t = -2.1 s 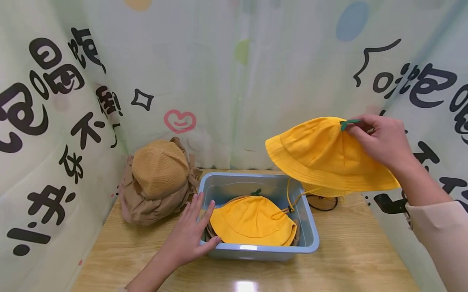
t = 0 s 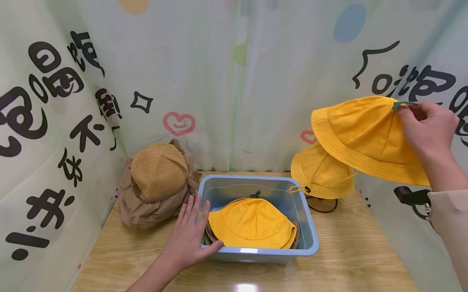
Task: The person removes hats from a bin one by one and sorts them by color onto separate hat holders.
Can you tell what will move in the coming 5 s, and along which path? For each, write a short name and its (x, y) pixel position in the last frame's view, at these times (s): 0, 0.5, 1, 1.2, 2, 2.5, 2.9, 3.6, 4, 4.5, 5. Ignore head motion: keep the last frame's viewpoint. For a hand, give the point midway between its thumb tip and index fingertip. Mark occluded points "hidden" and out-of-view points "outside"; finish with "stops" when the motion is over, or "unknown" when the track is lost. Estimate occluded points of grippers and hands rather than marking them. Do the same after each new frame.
yellow bucket hat with green sprout: (372, 139) (372, 142) (358, 147) (355, 148) (348, 154) (344, 159) (338, 161) (341, 154) (331, 162) (327, 167) (327, 166)
right hand: (406, 106) (403, 111) (385, 118) (383, 120) (373, 127) (366, 133) (360, 136) (364, 127) (352, 139) (349, 148) (339, 135)

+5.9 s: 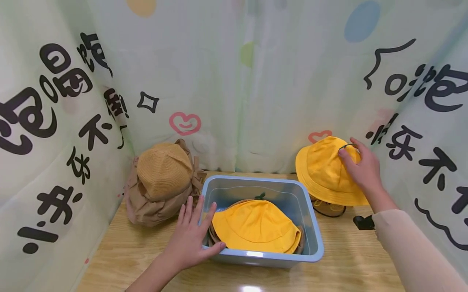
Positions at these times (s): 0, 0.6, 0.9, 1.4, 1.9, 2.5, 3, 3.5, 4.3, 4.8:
left hand: (228, 220) (291, 155) (317, 155) (335, 157) (342, 166) (342, 163) (339, 166) (342, 164) (342, 174) (341, 174)
right hand: (350, 144) (354, 158) (353, 160) (354, 164) (356, 165) (357, 159) (357, 156) (361, 150) (352, 170) (354, 164)

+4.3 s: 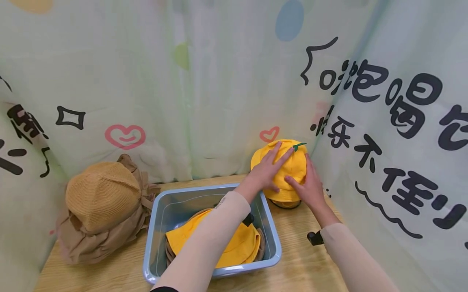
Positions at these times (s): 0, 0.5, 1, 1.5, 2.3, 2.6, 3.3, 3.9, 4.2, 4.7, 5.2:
left hand: (292, 170) (291, 169) (292, 172) (290, 171) (282, 168) (270, 169) (230, 188) (193, 226) (190, 238) stops
right hand: (301, 164) (302, 158) (300, 162) (300, 161) (296, 162) (288, 165) (262, 171) (236, 178) (225, 179) (211, 188) (211, 203)

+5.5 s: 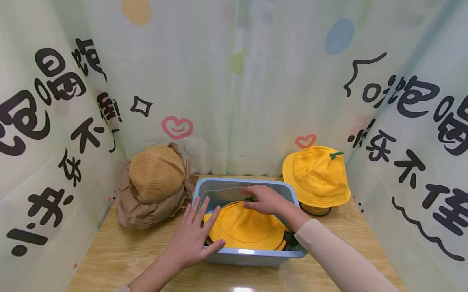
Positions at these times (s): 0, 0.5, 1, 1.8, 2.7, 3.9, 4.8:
yellow bucket hat with green sprout: (245, 226) (245, 226) (246, 226) (247, 226) (249, 221) (264, 196) (281, 187)
right hand: (248, 198) (258, 204) (263, 209) (258, 203) (263, 195) (284, 172) (303, 160)

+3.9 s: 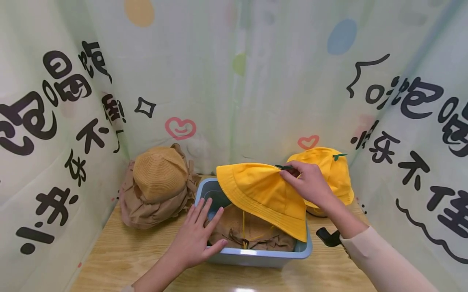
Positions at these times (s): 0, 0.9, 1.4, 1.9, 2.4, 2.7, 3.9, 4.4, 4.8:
yellow bucket hat with green sprout: (266, 196) (283, 187) (293, 183) (307, 180) (321, 172) (327, 173) (354, 160) (372, 163) (382, 164)
right hand: (286, 172) (306, 160) (317, 157) (330, 153) (350, 146) (357, 145) (389, 135) (409, 136) (422, 138)

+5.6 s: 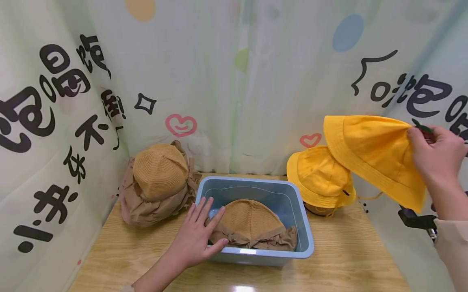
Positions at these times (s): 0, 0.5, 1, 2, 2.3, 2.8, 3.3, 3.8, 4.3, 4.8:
yellow bucket hat with green sprout: (377, 157) (365, 155) (360, 155) (362, 139) (346, 156) (341, 158) (343, 153) (333, 168) (332, 164) (330, 168)
right hand: (414, 132) (397, 135) (388, 132) (400, 113) (372, 131) (362, 135) (375, 127) (350, 143) (351, 139) (348, 143)

